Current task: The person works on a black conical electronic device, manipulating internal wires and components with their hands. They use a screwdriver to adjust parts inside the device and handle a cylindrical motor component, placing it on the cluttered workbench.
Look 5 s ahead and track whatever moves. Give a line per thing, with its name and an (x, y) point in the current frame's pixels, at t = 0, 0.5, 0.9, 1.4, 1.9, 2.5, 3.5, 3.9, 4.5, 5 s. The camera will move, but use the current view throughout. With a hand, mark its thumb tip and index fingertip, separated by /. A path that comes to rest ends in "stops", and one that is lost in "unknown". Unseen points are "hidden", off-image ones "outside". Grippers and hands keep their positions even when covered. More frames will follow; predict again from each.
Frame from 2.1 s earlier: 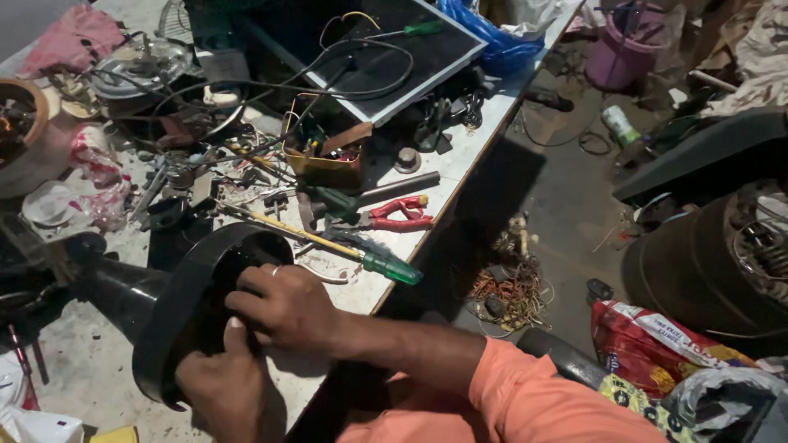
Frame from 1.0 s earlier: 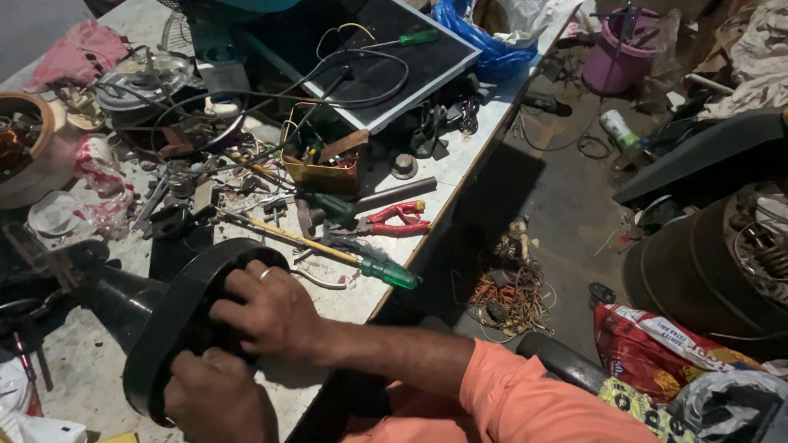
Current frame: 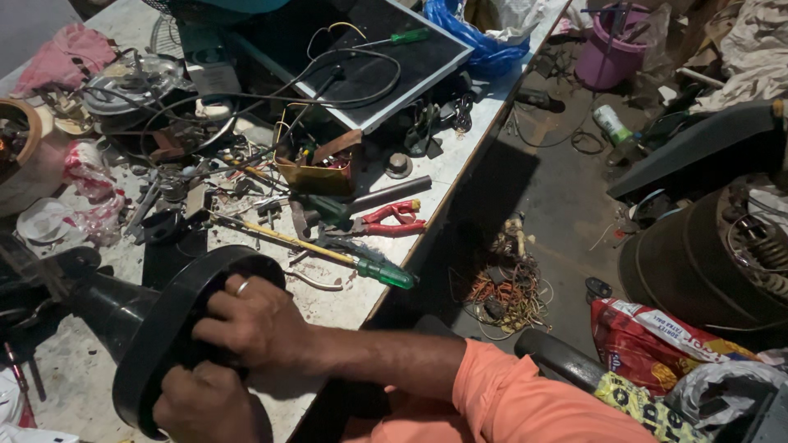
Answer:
black conical fan base with motor: (160, 330) (164, 332) (177, 322) (175, 321) (168, 325) (163, 329) (159, 336) (153, 335) stops
left hand: (202, 369)/(208, 379) (208, 369)/(210, 382) (212, 359)/(227, 361) (215, 355)/(232, 358) (210, 369)/(228, 372) (201, 369)/(226, 375) (212, 362)/(212, 366) (200, 358)/(195, 355) (191, 363)/(180, 345) (204, 367)/(189, 347)
right hand: (228, 353)/(210, 334) (219, 359)/(199, 336) (218, 338)/(217, 330) (219, 338)/(211, 334) (215, 378)/(197, 360) (234, 360)/(211, 347) (232, 354)/(209, 331) (233, 353)/(205, 320) (219, 343)/(211, 327) (219, 350)/(204, 327)

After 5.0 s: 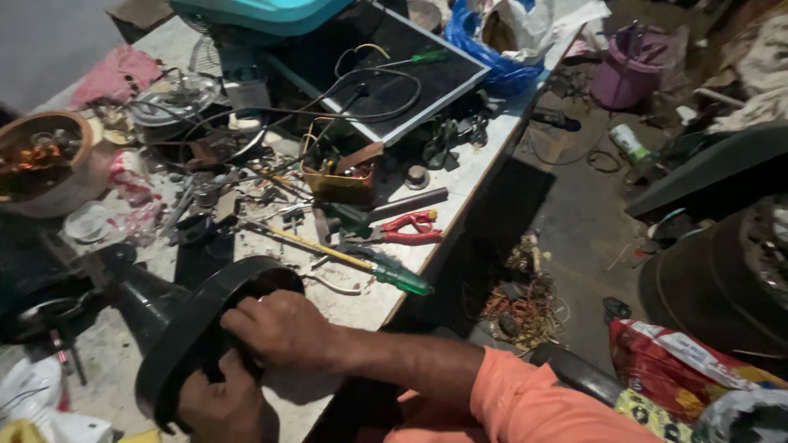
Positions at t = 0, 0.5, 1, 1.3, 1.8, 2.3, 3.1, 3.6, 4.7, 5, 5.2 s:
black conical fan base with motor: (185, 330) (186, 326) (187, 324) (186, 325) (182, 328) (186, 322) (185, 325) (185, 324) (208, 326) (201, 326) (191, 332)
left hand: (230, 358)/(217, 340) (234, 346)/(236, 338) (216, 347)/(205, 333) (220, 358)/(218, 339) (228, 350)/(208, 328) (227, 356)/(215, 331) (228, 354)/(222, 341) (245, 347)/(241, 343) (262, 341)/(269, 350) (258, 350)/(266, 358) (252, 356)/(255, 363)
right hand: (244, 344)/(232, 321) (239, 348)/(229, 326) (246, 353)/(229, 332) (247, 359)/(233, 333) (250, 354)/(229, 325) (249, 348)/(226, 313) (254, 363)/(241, 342) (249, 365)/(254, 349) (257, 344)/(232, 329) (252, 352)/(233, 330) (248, 346)/(235, 330)

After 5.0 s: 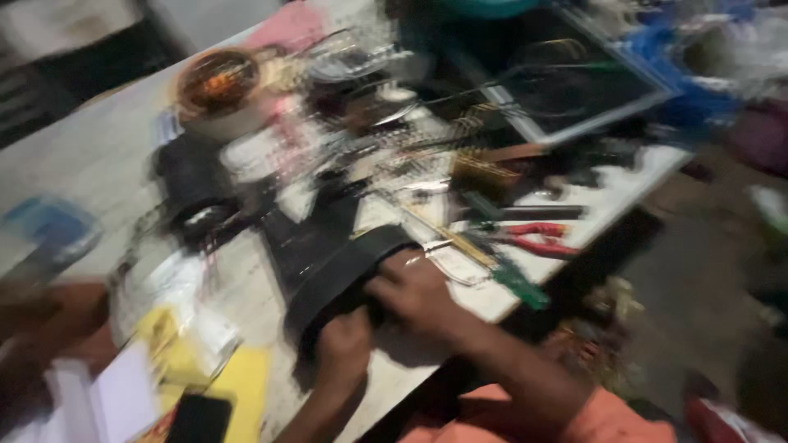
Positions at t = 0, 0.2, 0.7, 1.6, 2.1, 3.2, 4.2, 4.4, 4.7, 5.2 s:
left hand: (363, 308)/(365, 318) (353, 312)/(351, 319) (357, 313)/(350, 317) (339, 305)/(332, 290) (331, 310)/(322, 298) (330, 306)/(316, 298) (349, 306)/(344, 341) (355, 304)/(348, 348) (355, 306)/(353, 343) (356, 308)/(347, 353)
right hand: (380, 310)/(371, 284) (380, 303)/(376, 285) (382, 306)/(372, 284) (371, 314)/(370, 290) (368, 312)/(368, 292) (378, 321)/(369, 290) (385, 289)/(378, 271) (386, 296)/(377, 279) (384, 301)/(370, 284) (394, 299)/(381, 288)

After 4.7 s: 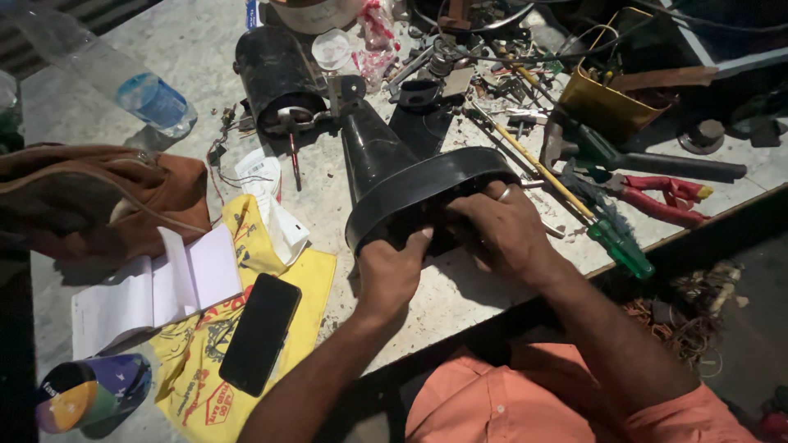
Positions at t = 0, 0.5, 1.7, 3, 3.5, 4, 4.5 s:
left hand: (426, 232)/(418, 269) (426, 235)/(410, 277) (422, 236)/(418, 260) (425, 240)/(425, 243) (426, 233)/(425, 238) (433, 234)/(427, 245) (427, 239)/(418, 272)
right hand: (460, 232)/(449, 211) (470, 233)/(460, 218) (466, 251)/(471, 229) (448, 240)/(454, 233) (451, 245)/(454, 231) (483, 234)/(469, 212) (459, 237)/(461, 214)

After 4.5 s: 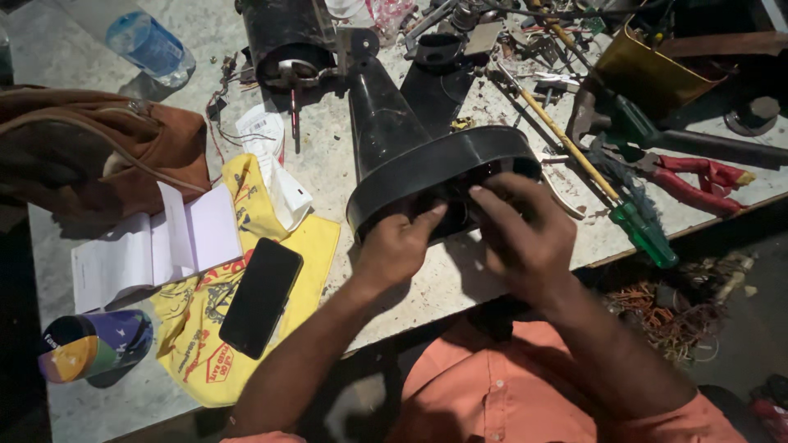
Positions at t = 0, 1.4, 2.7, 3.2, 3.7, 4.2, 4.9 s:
black conical fan base with motor: (416, 158) (409, 155) (412, 161) (410, 151) (428, 140) (440, 139) (441, 86)
left hand: (437, 212)/(425, 247) (410, 214)/(425, 187) (430, 217)/(422, 207) (435, 193)/(434, 193) (444, 108)/(441, 105) (467, 107)/(462, 98) (471, 71)/(453, 45)
right hand: (474, 214)/(479, 189) (472, 351)/(462, 336) (464, 204)/(471, 195) (473, 183)/(480, 171) (498, 120)/(506, 96) (509, 126)/(514, 100) (496, 70)/(511, 45)

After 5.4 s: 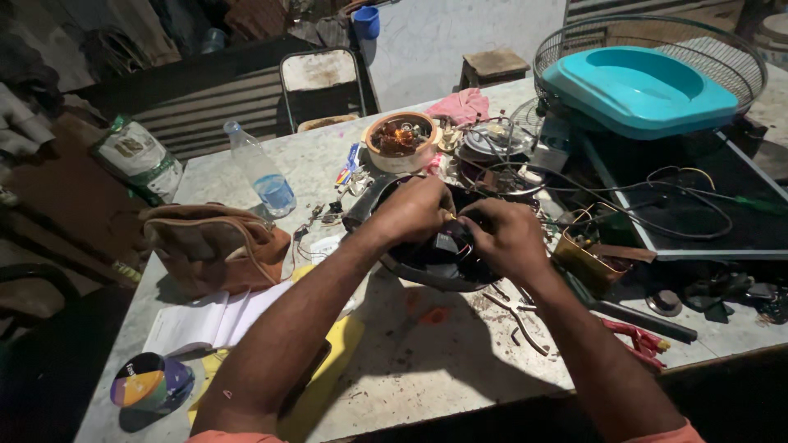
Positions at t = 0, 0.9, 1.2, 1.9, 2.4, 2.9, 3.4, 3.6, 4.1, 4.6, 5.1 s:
black conical fan base with motor: (437, 234) (426, 233) (421, 232) (418, 230) (414, 232) (418, 233) (418, 233) (415, 232) (417, 234) (416, 232) (409, 232)
left hand: (447, 220)/(447, 211) (430, 216)/(438, 206) (427, 215)/(434, 207) (424, 212)/(432, 195) (422, 211)/(429, 179) (424, 205)/(418, 181) (418, 204)/(422, 171) (421, 208)/(416, 151) (419, 207)/(417, 148) (421, 219)/(415, 169) (408, 216)/(413, 148)
right hand: (462, 222)/(464, 213) (453, 218)/(453, 207) (447, 223)/(450, 214) (439, 223)/(440, 213) (439, 227)/(440, 218) (430, 219)/(432, 206) (430, 221)/(435, 211) (427, 218)/(427, 206) (432, 225)/(430, 205) (435, 211)/(436, 201) (443, 230)/(415, 224)

